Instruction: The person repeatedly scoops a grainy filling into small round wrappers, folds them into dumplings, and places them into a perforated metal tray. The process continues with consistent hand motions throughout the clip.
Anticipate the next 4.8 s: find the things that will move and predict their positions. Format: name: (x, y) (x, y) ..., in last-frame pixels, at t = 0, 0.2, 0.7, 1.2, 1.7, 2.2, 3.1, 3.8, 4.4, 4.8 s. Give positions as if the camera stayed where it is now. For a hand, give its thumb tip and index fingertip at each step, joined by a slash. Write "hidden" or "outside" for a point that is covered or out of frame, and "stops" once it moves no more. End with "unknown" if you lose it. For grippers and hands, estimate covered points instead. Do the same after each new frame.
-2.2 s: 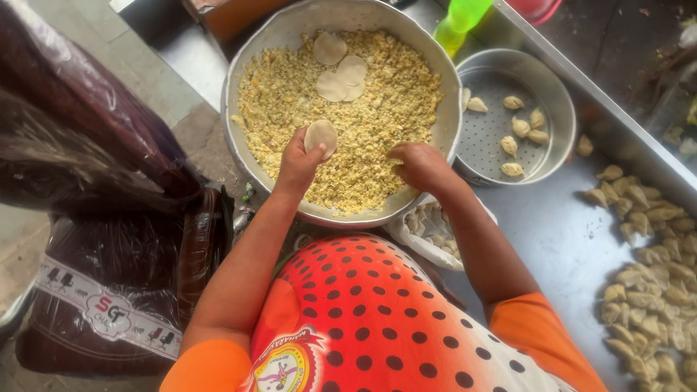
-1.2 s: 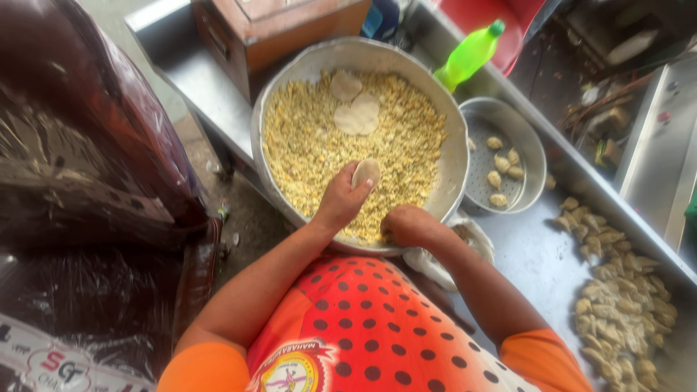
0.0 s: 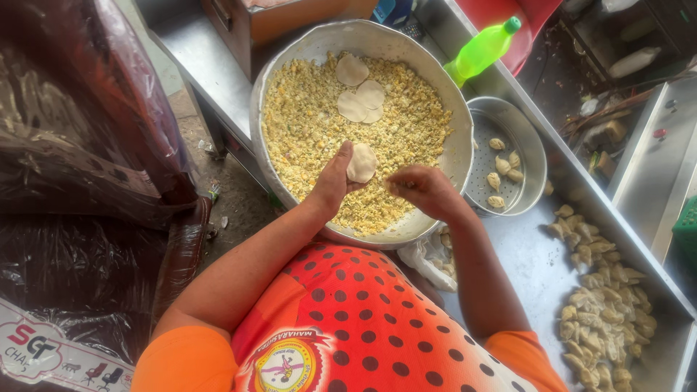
round dough dumpling wrapper: (362, 163) (364, 170) (365, 171) (364, 172) (361, 177) (365, 181) (365, 179) (371, 184) stops
left hand: (344, 144)/(364, 152) (345, 145)/(371, 160) (351, 147)/(373, 162) (351, 147)/(370, 161) (352, 150)/(368, 165) (358, 162)/(368, 170) (366, 173)/(369, 169) (372, 179)/(376, 177) stops
right hand: (389, 193)/(384, 187) (373, 174)/(370, 167) (374, 172)/(371, 163) (371, 174)/(369, 161) (373, 180)/(370, 167) (384, 179)/(381, 172) (372, 194)/(377, 177) (379, 189)/(382, 182) (382, 187)/(381, 179) (378, 193)/(378, 185)

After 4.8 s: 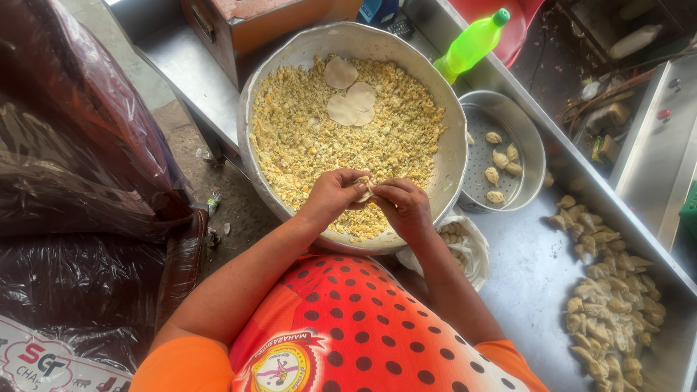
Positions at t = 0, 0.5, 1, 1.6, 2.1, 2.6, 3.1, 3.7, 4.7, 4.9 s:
round dough dumpling wrapper: (365, 188) (370, 192) (365, 190) (366, 187) (368, 189) (369, 185) (375, 176) (377, 180) (380, 188) (379, 188)
left hand: (364, 186)/(370, 176) (368, 191)/(371, 177) (364, 184)/(370, 176) (364, 179)/(373, 171) (368, 183)/(373, 179) (368, 181)/(372, 170) (365, 178)/(376, 164) (373, 182)/(380, 167) (377, 189)/(385, 183) (378, 189)/(385, 183)
right hand: (372, 197)/(372, 190) (376, 196)/(377, 188) (374, 194)/(372, 188) (372, 189)/(374, 186) (373, 194)/(375, 191) (375, 189)/(376, 185) (383, 178)/(383, 175) (381, 186)/(382, 181) stops

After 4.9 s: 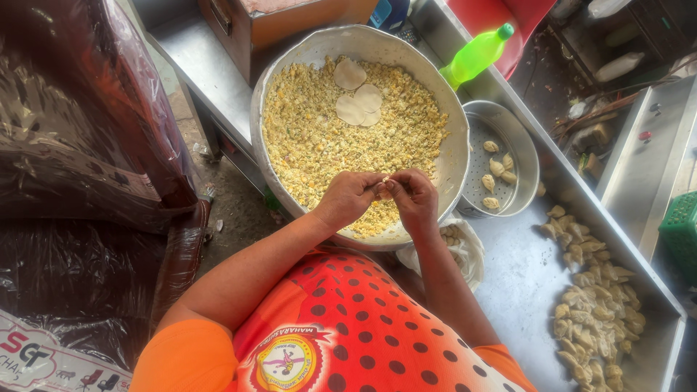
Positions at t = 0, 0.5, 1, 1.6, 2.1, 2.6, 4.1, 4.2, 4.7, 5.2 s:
round dough dumpling wrapper: (384, 186) (384, 192) (382, 194) (374, 199) (372, 199) (407, 211) (505, 198) stops
round dough dumpling wrapper: (350, 109) (350, 109) (350, 109) (350, 109) (350, 109) (350, 109) (352, 114) (352, 114) (370, 157) (350, 184)
left hand: (384, 187)/(390, 182) (385, 188)/(387, 189) (381, 187)/(380, 192) (377, 195)/(376, 191) (372, 188)/(374, 189) (373, 185)/(365, 194) (366, 194)/(358, 193) (366, 192)/(359, 191) (350, 164)/(351, 161) (343, 179)/(343, 151)
right hand: (388, 183)/(390, 183) (389, 198)/(387, 187) (377, 203)/(386, 182) (377, 209)/(391, 196) (385, 209)/(395, 195) (412, 202)/(416, 194) (345, 100)/(347, 94) (353, 107)/(356, 102) (380, 157)/(376, 147) (357, 211)/(360, 180)

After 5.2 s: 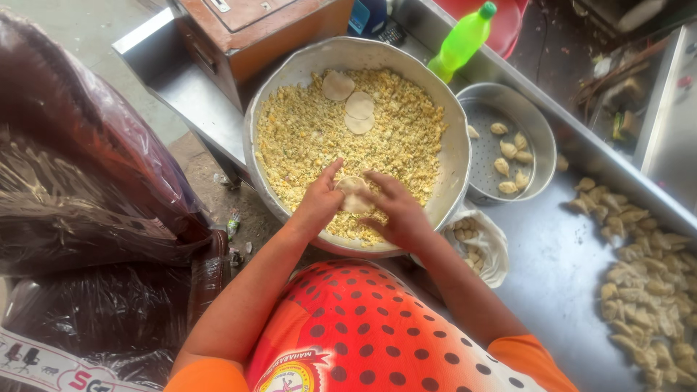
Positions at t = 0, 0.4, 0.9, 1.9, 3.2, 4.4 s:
left hand: (346, 189)/(342, 162) (344, 195)/(347, 164) (340, 165)/(357, 180) (352, 186)/(353, 179) (330, 158)/(359, 170) (337, 162)/(358, 174)
right hand: (363, 220)/(360, 189) (374, 208)/(380, 183) (374, 196)/(373, 192) (386, 229)/(390, 231) (376, 195)/(374, 179) (379, 185)/(376, 182)

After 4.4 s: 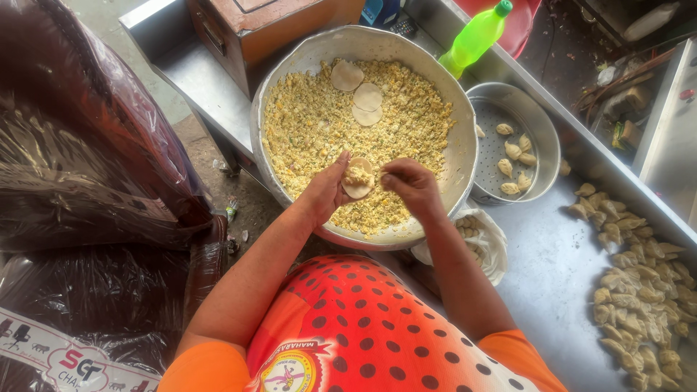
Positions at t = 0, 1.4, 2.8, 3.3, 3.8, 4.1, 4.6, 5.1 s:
round dough dumpling wrapper: (357, 179) (356, 181) (366, 188) (366, 190) (369, 192) (366, 189) (367, 194) (375, 181)
left hand: (343, 153)/(363, 166) (358, 174)/(362, 171) (368, 188)/(375, 178) (368, 188)/(374, 182) (370, 190)/(376, 186) (365, 184)/(373, 177) (367, 191)/(375, 188) (368, 183)/(375, 172)
right hand: (384, 178)/(381, 176) (368, 195)/(373, 181) (382, 186)/(382, 185) (376, 198)/(377, 192) (375, 194)/(378, 193) (374, 202)/(373, 191) (370, 198)/(374, 193) (384, 182)/(384, 180)

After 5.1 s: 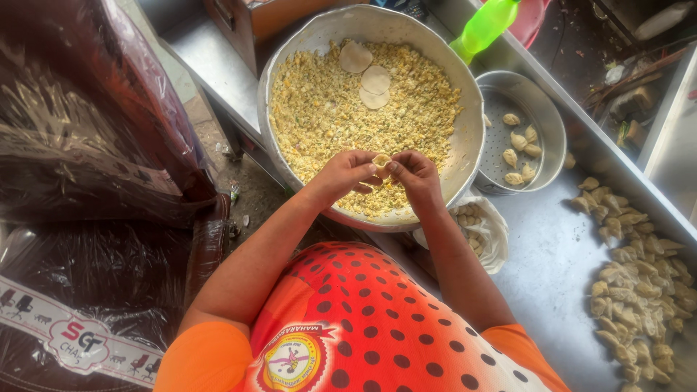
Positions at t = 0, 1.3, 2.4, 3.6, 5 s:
round dough dumpling wrapper: (380, 164) (379, 175) (378, 182) (417, 176) hidden
left hand: (373, 166)/(380, 155) (376, 177)/(382, 164) (381, 179)/(380, 176) (363, 162)/(369, 158) (384, 175)/(374, 185)
right hand: (389, 165)/(389, 164) (384, 175)/(385, 173) (387, 180)/(381, 175) (409, 176)/(421, 165) (376, 62)/(375, 51)

